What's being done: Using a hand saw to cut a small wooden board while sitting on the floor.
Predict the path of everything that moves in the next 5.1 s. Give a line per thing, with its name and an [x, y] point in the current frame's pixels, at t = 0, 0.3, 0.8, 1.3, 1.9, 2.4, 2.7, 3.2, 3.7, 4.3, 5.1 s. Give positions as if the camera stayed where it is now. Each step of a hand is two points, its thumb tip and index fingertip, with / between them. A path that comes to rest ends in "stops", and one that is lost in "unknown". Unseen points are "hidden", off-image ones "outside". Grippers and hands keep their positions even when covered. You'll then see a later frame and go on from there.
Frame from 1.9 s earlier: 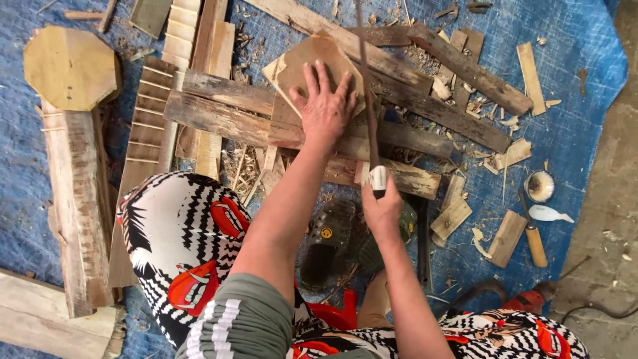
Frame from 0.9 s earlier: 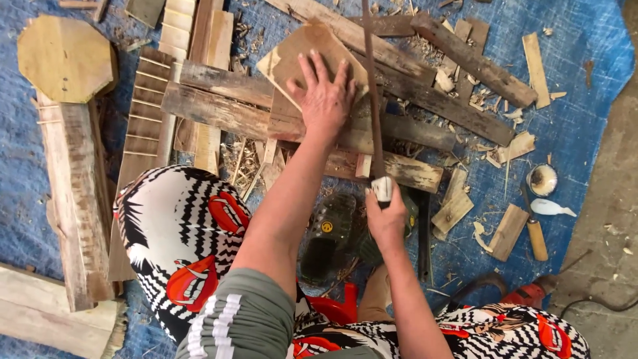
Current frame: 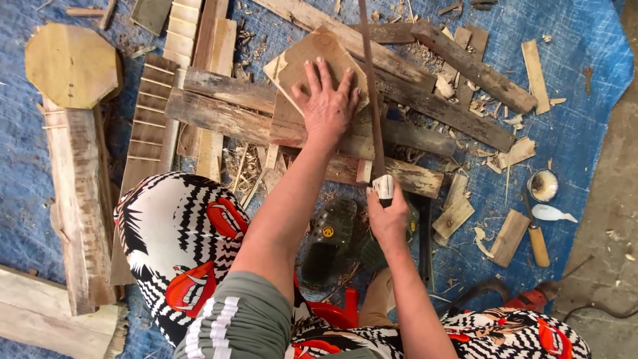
hand saw with white-wrapped handle: [375, 113] [372, 119] [374, 120] [373, 122] [370, 103] [369, 97] [375, 117] [371, 112] [369, 109] [374, 122] [399, 110]
small rectangular wooden board: [316, 77] [314, 75] [314, 75] [314, 74] [312, 73] [312, 73] [314, 71] [311, 74] [310, 71] [312, 75] [334, 75]
left hand: [358, 89]/[348, 66] [356, 88]/[345, 64] [357, 87]/[345, 64] [357, 86]/[344, 64] [357, 89]/[346, 65] [356, 87]/[344, 65] [359, 85]/[346, 61] [356, 87]/[344, 64] [353, 85]/[342, 64] [352, 85]/[343, 68] [325, 94]/[311, 103]
right hand: [373, 194]/[388, 178] [371, 200]/[386, 183] [370, 201]/[386, 185] [369, 202]/[385, 185] [370, 183]/[383, 167] [369, 178]/[384, 162] [371, 197]/[387, 181] [370, 191]/[385, 176] [368, 187]/[383, 172] [370, 204]/[389, 189] [387, 202]/[400, 182]

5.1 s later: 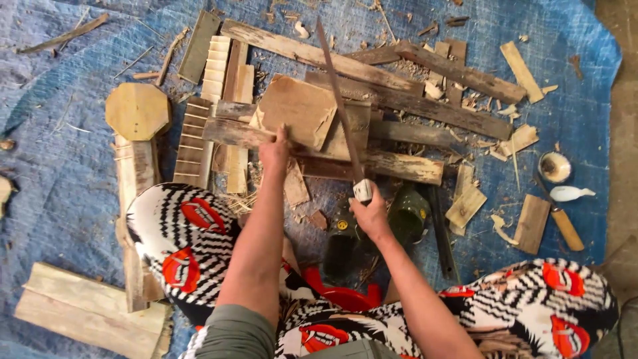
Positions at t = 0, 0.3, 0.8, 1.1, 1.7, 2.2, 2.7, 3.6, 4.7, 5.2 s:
hand saw with white-wrapped handle: [345, 126] [340, 117] [348, 128] [351, 129] [351, 142] [357, 152] [358, 153] [357, 157] [346, 131] [344, 127]
small rectangular wooden board: [295, 112] [297, 117] [302, 125] [304, 127] [304, 127] [303, 125] [307, 124] [304, 122] stops
left hand: [289, 126]/[284, 136] [296, 139]/[291, 144] [295, 142]/[293, 151] [300, 147]/[298, 157] [323, 123]/[311, 107] [326, 127]/[319, 110] [334, 131]/[326, 113] stops
right hand: [352, 200]/[363, 183] [349, 192]/[361, 176] [356, 194]/[369, 181] [356, 192]/[368, 186] [358, 199]/[370, 191] [364, 211]/[380, 200] [369, 210]/[386, 201] [365, 214]/[377, 203] [352, 180]/[369, 174] [355, 182]/[364, 170]

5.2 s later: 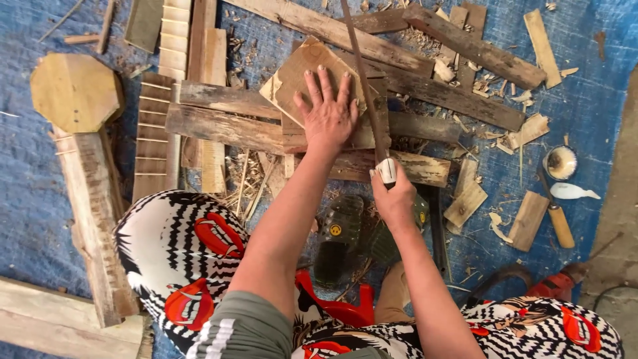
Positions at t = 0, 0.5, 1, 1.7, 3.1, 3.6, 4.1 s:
hand saw with white-wrapped handle: [370, 102] [367, 105] [370, 112] [370, 116] [370, 113] [364, 100] [367, 100]
right hand: [375, 176]/[388, 161] [372, 180]/[384, 167] [371, 186]/[388, 175] [378, 191]/[390, 176] [376, 188]/[390, 172] [373, 174]/[385, 160] [372, 174]/[385, 161]

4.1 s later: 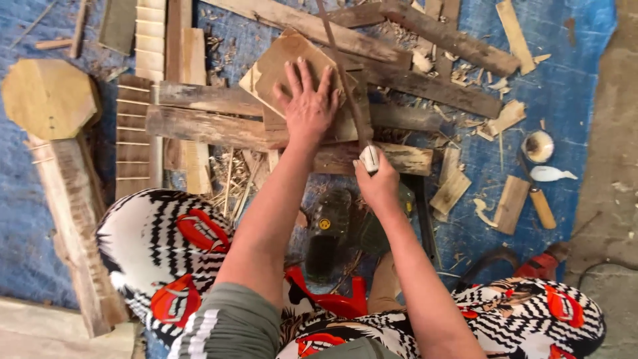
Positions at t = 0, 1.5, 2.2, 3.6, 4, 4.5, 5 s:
hand saw with white-wrapped handle: [348, 91] [349, 109] [351, 120] [343, 96] [345, 88] [351, 55] [356, 74]
small rectangular wooden board: [293, 78] [288, 79] [288, 77] [286, 80] [288, 75] [297, 60] [302, 71]
left hand: [337, 91]/[325, 66] [335, 86]/[322, 62] [333, 85]/[320, 64] [331, 90]/[323, 69] [328, 94]/[332, 72] [319, 96]/[314, 93] [282, 96]/[266, 96]
right hand: [357, 164]/[369, 151] [360, 184]/[370, 167] [361, 195]/[373, 178] [355, 167]/[368, 152] [357, 169]/[370, 152] [362, 143]/[377, 127] [357, 153]/[371, 138]

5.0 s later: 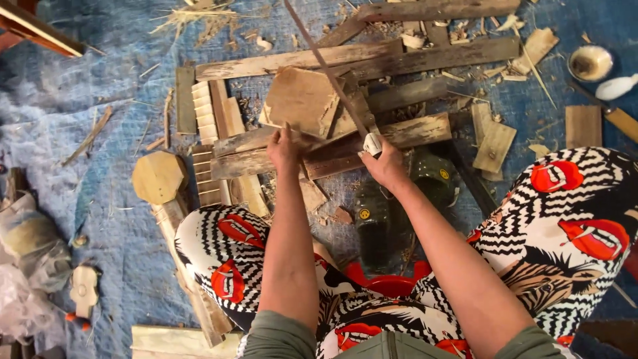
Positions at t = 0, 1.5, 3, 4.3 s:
hand saw with white-wrapped handle: [338, 89] [343, 105] [358, 118] [347, 111]
left hand: [288, 123]/[281, 129] [335, 131]/[322, 106] [333, 103]/[318, 90] [335, 103]/[321, 89]
right hand: [358, 150]/[373, 136] [368, 159]/[377, 153] [377, 178]/[384, 162] [369, 167]/[376, 153]

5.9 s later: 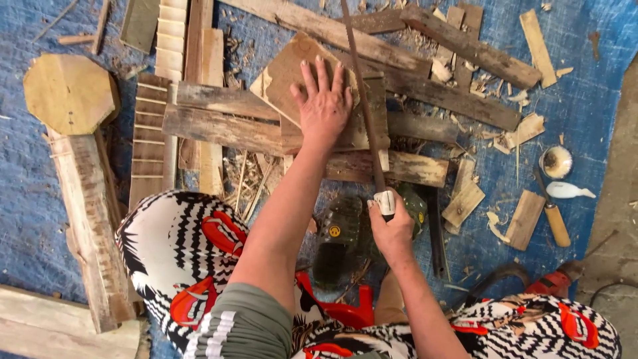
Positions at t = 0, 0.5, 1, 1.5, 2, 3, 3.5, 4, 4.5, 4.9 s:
hand saw with white-wrapped handle: [370, 128] [365, 117] [362, 110] [366, 111] [368, 122] [370, 122] [369, 116] [362, 100] [362, 97] [362, 94]
right hand: [372, 206]/[387, 191] [367, 191]/[380, 177] [368, 186]/[380, 170] [366, 188]/[376, 175] [367, 199]/[379, 187] [372, 198]/[384, 182] [371, 190]/[383, 179] [367, 175]/[381, 160] [365, 174]/[380, 159] [368, 170]/[381, 155]

